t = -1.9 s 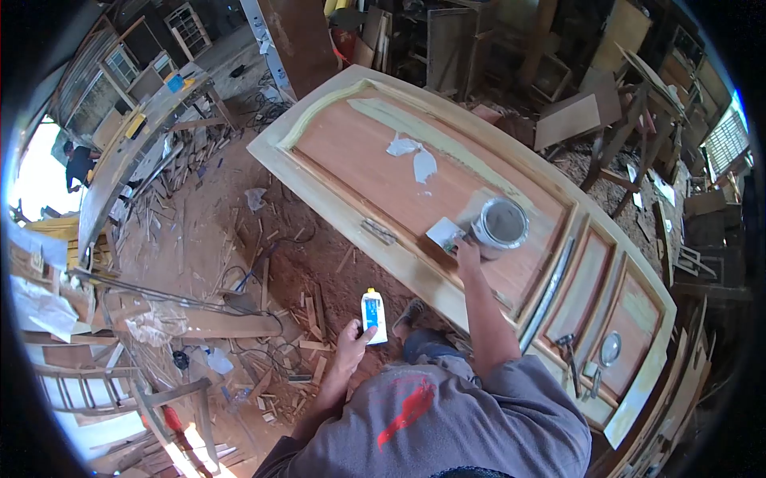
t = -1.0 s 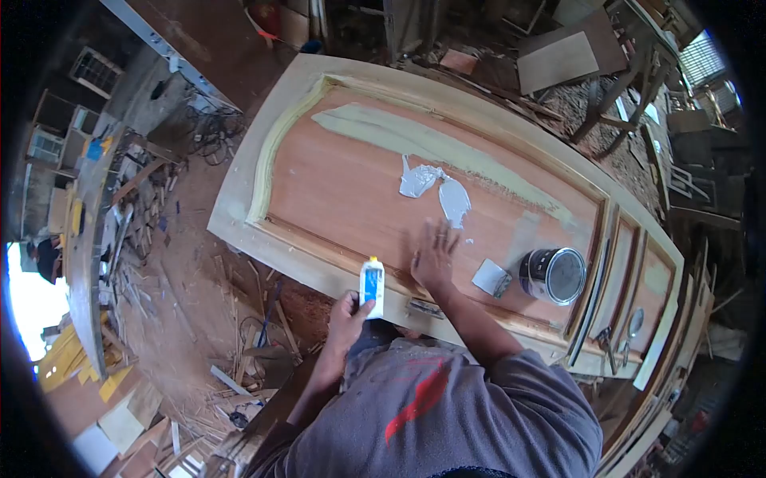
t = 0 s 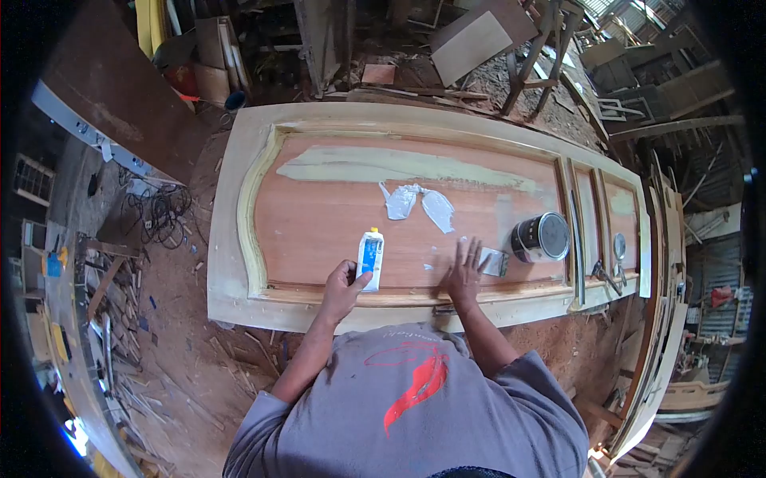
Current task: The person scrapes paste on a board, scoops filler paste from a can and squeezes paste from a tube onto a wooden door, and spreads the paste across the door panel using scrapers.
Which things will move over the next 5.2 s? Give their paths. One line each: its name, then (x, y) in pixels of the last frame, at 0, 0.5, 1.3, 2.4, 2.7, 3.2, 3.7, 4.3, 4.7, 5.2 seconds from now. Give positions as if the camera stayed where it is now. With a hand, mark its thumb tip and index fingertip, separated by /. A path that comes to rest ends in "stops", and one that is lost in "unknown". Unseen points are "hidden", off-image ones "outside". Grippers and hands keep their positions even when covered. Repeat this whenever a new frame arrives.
white and blue hardener tube: (370, 259) (383, 262) (448, 258) (414, 242) (403, 226) (401, 213) (403, 214) (401, 211) stops
left hand: (370, 273)/(363, 274) (385, 278)/(378, 267) (447, 267)/(442, 267) (419, 233)/(419, 232) (410, 219)/(406, 223) (408, 206)/(407, 210) (408, 210)/(405, 213) (405, 210)/(402, 212) stops
right hand: (452, 267)/(464, 239) (448, 279)/(469, 252) (456, 273)/(452, 265) (479, 253)/(480, 244) (505, 268)/(509, 247) (507, 267)/(506, 252) (512, 269)/(510, 249) (506, 270)/(506, 264) (509, 260)/(508, 257) (509, 260)/(507, 257)

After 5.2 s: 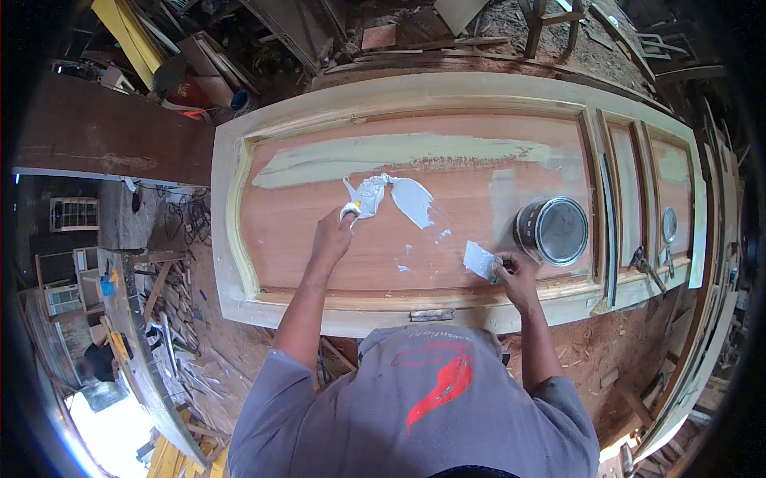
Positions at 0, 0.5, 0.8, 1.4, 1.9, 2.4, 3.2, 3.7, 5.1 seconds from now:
white and blue hardener tube: (349, 213) (350, 212) (354, 216) (349, 210) (353, 208) (349, 205) (347, 206) (353, 238) (354, 220)
wide paste-covered scraper: (482, 262) (482, 261) (483, 262) (483, 261) (483, 261) (483, 261) (482, 260) (475, 253) (479, 285)
left hand: (351, 216)/(350, 212) (352, 216)/(351, 212) (356, 218)/(351, 216) (354, 213)/(351, 213) (359, 208)/(353, 208) (357, 207)/(345, 209) (356, 208)/(343, 210) (365, 241)/(362, 232) (362, 224)/(348, 212)
right hand: (494, 266)/(494, 261) (495, 267)/(495, 261) (494, 266)/(495, 260) (494, 265)/(495, 259) (495, 264)/(495, 259) (494, 264)/(495, 258) (494, 265)/(494, 259) (490, 260)/(490, 255) (490, 295)/(492, 288)

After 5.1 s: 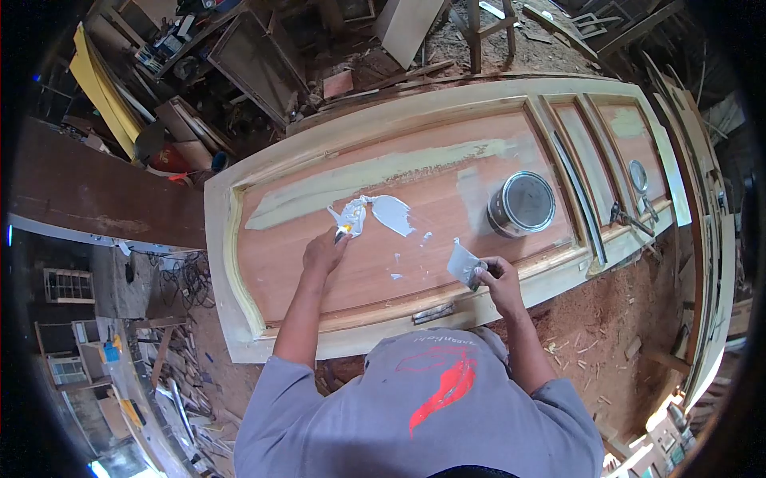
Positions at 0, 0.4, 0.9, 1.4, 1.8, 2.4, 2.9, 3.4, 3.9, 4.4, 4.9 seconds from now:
white and blue hardener tube: (342, 233) (353, 255) (349, 256) (332, 235) (361, 273) (443, 234) (460, 215) stops
narrow metal scraper: hidden hidden hidden hidden hidden (641, 206) (641, 206) (642, 199) (625, 191) (525, 266) (431, 307)
left hand: (350, 237)/(336, 231) (365, 258)/(361, 248) (347, 261)/(340, 261) (346, 249)/(344, 248) (360, 283)/(359, 277) (449, 235)/(447, 225) (482, 219)/(472, 214) (536, 259)/(534, 256) (631, 226)/(628, 200) (524, 299)/(531, 276) (416, 341)/(414, 324)
right hand: (478, 271)/(479, 265) (477, 255)/(476, 249) (483, 255)/(488, 242) (482, 262)/(487, 250) (484, 256)/(491, 245) (530, 269)/(535, 262) (646, 227)/(644, 227) (642, 196)/(649, 204) (639, 187)/(631, 176) (549, 223)/(544, 209) (451, 284)/(448, 263)

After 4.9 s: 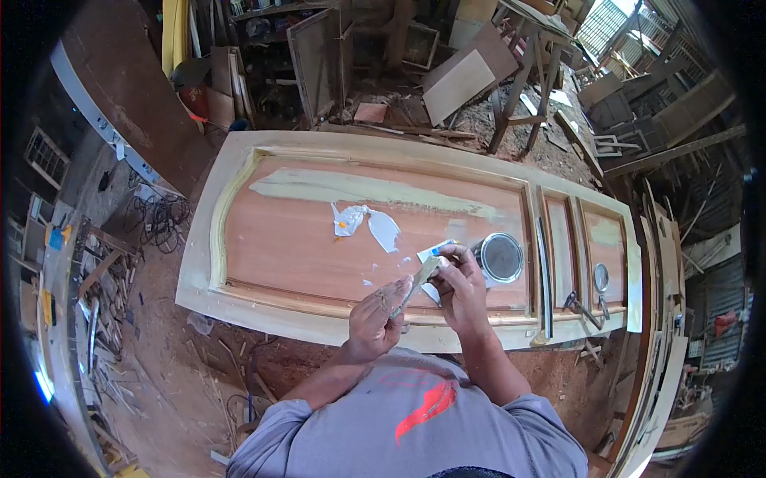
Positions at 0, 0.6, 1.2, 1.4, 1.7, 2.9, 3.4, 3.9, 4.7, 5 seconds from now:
white and blue hardener tube: (434, 251) (434, 251) (434, 251) (434, 251) (434, 251) (434, 251) (434, 251) (551, 261) (563, 269) (563, 269)
narrow metal scraper: (416, 284) (390, 258) (437, 258) (446, 258) (430, 263) (442, 263) (432, 256) (431, 264) (511, 267) (528, 256)
open metal filler can: (497, 259) (497, 259) (497, 259) (497, 259) (497, 259) (580, 231) stops
left hand: (398, 306)/(407, 284) (392, 274)/(390, 259) (446, 270)/(440, 260) (457, 269)/(451, 259) (438, 267)/(431, 260) (447, 256)/(440, 253) (434, 253)/(433, 252) (430, 263)/(427, 262) (465, 299)/(451, 292) (453, 304)/(444, 289)
right hand: (442, 264)/(444, 250) (504, 257)/(514, 248) (514, 219)/(502, 220) (517, 229)/(512, 219) (534, 256)/(516, 261) (598, 206)/(595, 208) (461, 250)/(454, 240) (554, 268)/(562, 258) (516, 269)/(515, 266) (537, 259)/(531, 255)

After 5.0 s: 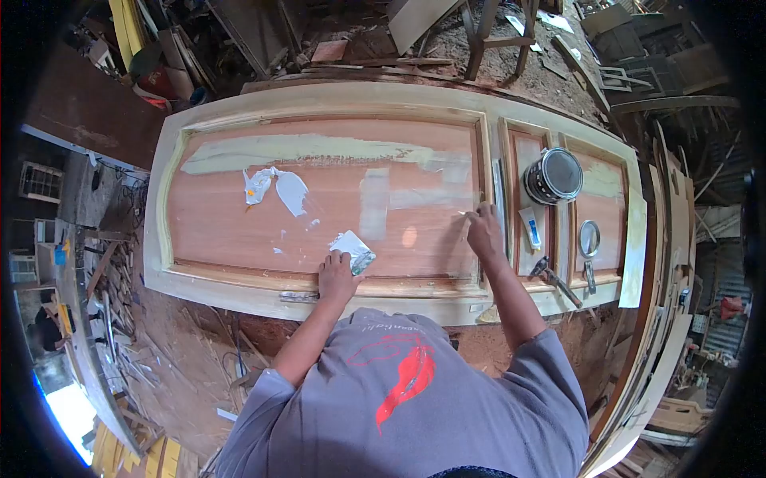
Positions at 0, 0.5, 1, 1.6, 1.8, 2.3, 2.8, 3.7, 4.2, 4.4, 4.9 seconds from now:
wide paste-covered scraper: (352, 252) (351, 252) (348, 254) (347, 252) (335, 250) (288, 232) (219, 216) (200, 225) (208, 220) (209, 221) (200, 221)
narrow metal scraper: (468, 215) (455, 258) (403, 247) (371, 257) (375, 258) (307, 235) (217, 236) (245, 209) (230, 212) (229, 210) (197, 228)
left hand: (361, 276)/(347, 258) (352, 276)/(339, 259) (333, 273)/(337, 267) (353, 270)/(350, 269) (330, 260)/(329, 260) (270, 238)/(268, 235) (195, 222)/(194, 219) (175, 221)/(179, 222) (178, 217)/(183, 218) (180, 216)/(185, 218) (173, 216)/(175, 215)
right hand: (477, 222)/(469, 215) (459, 262)/(456, 258) (407, 246)/(403, 244) (381, 255)/(373, 253) (379, 251)/(371, 248) (314, 238)/(299, 229) (226, 238)/(208, 228) (252, 228)/(245, 214) (235, 216)/(233, 212) (231, 218)/(231, 208) (205, 235)/(195, 226)

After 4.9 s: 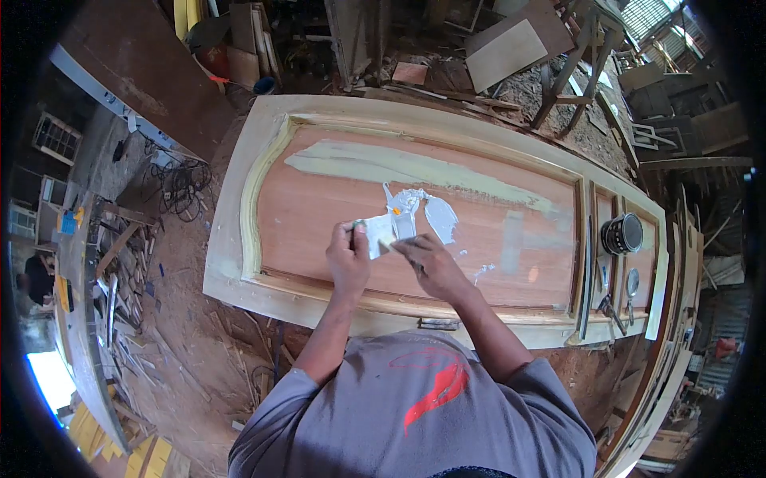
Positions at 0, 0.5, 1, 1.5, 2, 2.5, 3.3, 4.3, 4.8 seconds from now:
wide paste-covered scraper: (376, 237) (380, 235) (363, 225) (369, 225) (368, 225) (398, 231) (389, 236) (437, 243) (404, 197)
narrow metal scraper: (399, 249) (424, 230) (426, 248) (408, 247) (520, 261) (525, 255) (444, 259) (523, 280) hidden
left hand: (360, 226)/(357, 226) (355, 226)/(359, 228) (339, 219)/(346, 221) (352, 221)/(355, 225) (344, 230)/(346, 226) (376, 246)/(379, 243) (366, 245)/(369, 242) (434, 274)/(437, 272) (315, 258)/(297, 243)
right hand: (410, 258)/(398, 245) (426, 241)/(417, 219) (433, 261)/(424, 244) (410, 260)/(398, 249) (523, 269)/(526, 260) (528, 264)/(530, 257) (443, 273)/(441, 270) (452, 254)/(441, 253) (422, 202)/(413, 196)

